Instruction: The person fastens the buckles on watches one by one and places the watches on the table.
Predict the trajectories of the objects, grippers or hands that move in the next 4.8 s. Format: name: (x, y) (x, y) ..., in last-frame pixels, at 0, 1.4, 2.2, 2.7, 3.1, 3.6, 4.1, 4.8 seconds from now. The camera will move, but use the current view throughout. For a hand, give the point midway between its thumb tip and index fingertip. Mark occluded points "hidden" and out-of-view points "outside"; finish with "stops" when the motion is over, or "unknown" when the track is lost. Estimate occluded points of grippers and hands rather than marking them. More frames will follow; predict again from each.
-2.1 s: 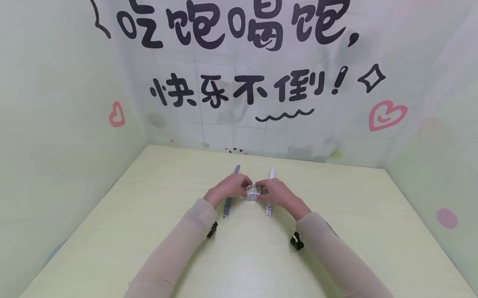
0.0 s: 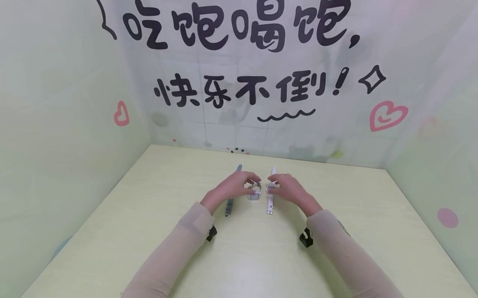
white watch with long strap: (271, 190) (271, 190) (272, 189) (271, 189) (271, 189) (272, 188) (272, 183) (270, 180)
left hand: (251, 187) (261, 196) (264, 203) (265, 205) (264, 206) (267, 207) (267, 203) (266, 196)
right hand: (261, 185) (265, 180) (266, 176) (268, 173) (269, 175) (268, 175) (269, 169) (269, 164)

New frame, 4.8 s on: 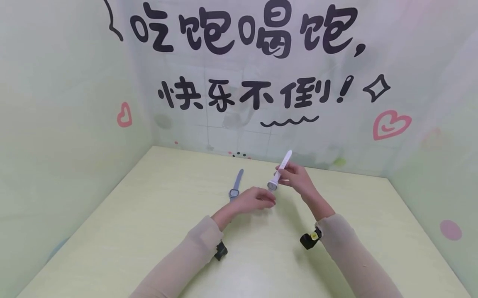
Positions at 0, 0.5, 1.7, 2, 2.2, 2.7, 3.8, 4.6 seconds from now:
white watch with long strap: (273, 185) (272, 185) (269, 184) (267, 187) (269, 188) (269, 188) (266, 190) (264, 193)
left hand: (268, 201) (267, 199) (258, 185) (251, 178) (249, 176) (245, 175) (244, 170) (242, 175)
right hand: (271, 169) (270, 168) (267, 170) (267, 171) (269, 169) (266, 173) (258, 178) (254, 181)

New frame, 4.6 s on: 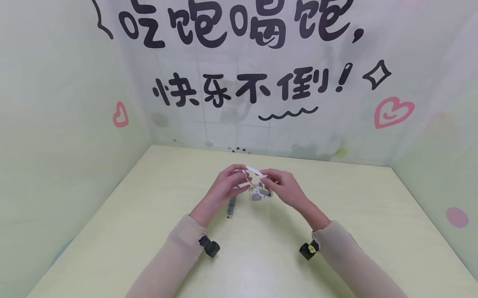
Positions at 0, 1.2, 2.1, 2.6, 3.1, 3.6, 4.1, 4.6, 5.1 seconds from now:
left hand: (240, 171) (239, 171) (235, 166) (237, 166) (240, 167) (242, 168) (242, 169) (245, 172) (250, 171)

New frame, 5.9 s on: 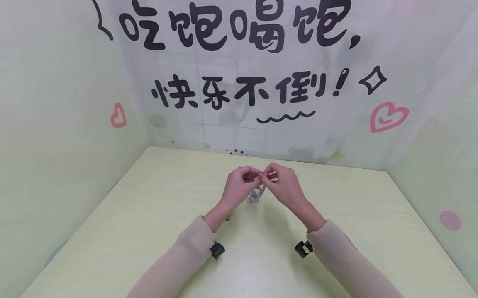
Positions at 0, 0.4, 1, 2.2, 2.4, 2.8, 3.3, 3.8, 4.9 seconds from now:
white watch with long strap: (257, 191) (257, 190) (255, 186) (255, 188) (256, 186) (256, 185) (258, 184) (260, 183) (265, 178)

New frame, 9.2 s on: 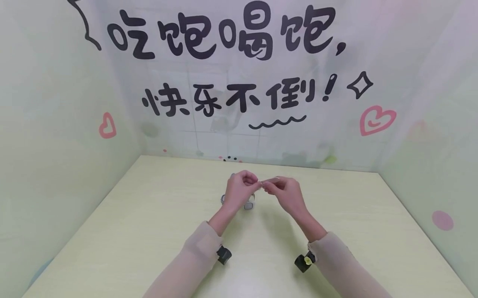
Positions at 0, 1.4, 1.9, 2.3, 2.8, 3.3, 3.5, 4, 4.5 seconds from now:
white watch with long strap: (261, 184) (256, 187) (250, 193) stops

